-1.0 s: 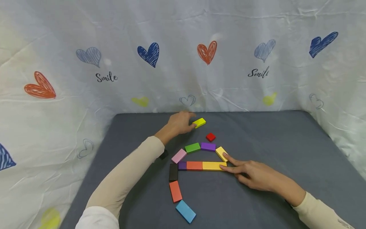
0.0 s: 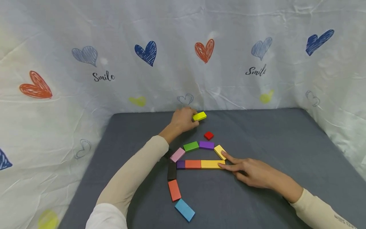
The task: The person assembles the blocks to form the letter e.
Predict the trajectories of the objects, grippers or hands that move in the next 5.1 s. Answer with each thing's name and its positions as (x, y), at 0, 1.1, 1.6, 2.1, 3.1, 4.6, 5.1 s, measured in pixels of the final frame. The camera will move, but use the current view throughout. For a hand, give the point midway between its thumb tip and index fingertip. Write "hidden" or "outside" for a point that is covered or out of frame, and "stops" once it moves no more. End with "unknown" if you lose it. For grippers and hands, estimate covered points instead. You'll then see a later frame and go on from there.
bright yellow rectangular block: (200, 116) (203, 156) (212, 187) (214, 206) (206, 217) stops
left hand: (196, 118) (198, 159) (207, 190) (208, 210) (203, 220) (202, 219) (203, 204)

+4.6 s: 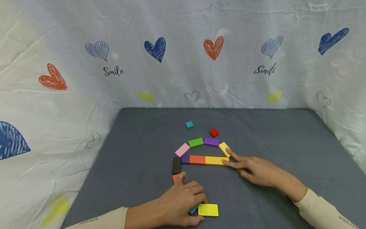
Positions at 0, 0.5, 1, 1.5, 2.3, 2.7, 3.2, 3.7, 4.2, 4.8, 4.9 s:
small blue square block: (189, 124) (189, 124) (189, 124) (189, 124) (189, 124) (190, 125) (190, 125) (189, 122) (196, 136) (205, 157) (207, 162)
left hand: (204, 213) (206, 199) (195, 147) (189, 125) (189, 124) (190, 124) (190, 124) (188, 122) (196, 137) (205, 159) (208, 164)

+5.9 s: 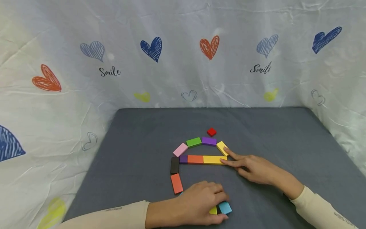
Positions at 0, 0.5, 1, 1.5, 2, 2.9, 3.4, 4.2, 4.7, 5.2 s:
small red square block: (212, 132) (212, 132) (212, 132) (212, 132) (212, 132) (212, 132) (213, 131) (214, 131) (208, 128) (206, 125)
left hand: (227, 211) (225, 211) (224, 211) (228, 205) (223, 169) (207, 128) (212, 132) (211, 132) (206, 130) (206, 126)

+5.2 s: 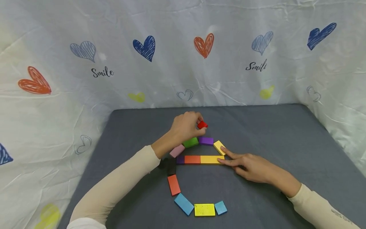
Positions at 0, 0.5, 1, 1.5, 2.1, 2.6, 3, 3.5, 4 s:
small red square block: (202, 125) (206, 138) (220, 167) (226, 189) (238, 204) (234, 200) (231, 200) (230, 200) (228, 204)
left hand: (202, 126) (206, 139) (220, 168) (226, 193) (234, 203) (229, 202) (225, 203) stops

